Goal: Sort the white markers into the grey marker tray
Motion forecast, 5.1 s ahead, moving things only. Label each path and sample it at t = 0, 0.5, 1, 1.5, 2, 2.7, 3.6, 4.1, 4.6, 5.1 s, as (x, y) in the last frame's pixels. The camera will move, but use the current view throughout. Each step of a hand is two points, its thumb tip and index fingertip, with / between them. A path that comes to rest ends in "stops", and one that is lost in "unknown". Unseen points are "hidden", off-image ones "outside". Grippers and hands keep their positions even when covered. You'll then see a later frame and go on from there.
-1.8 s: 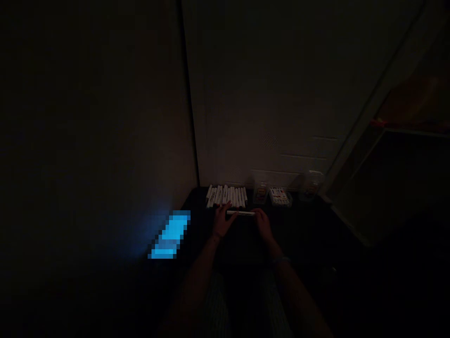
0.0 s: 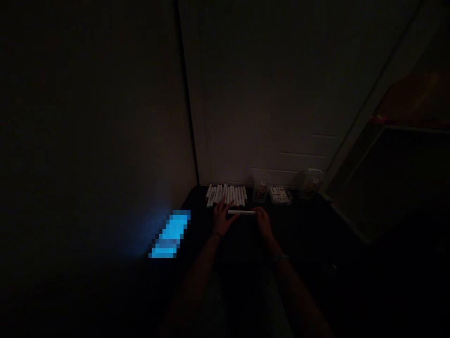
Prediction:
left hand: (238, 214)/(234, 202) (238, 216)/(237, 211) stops

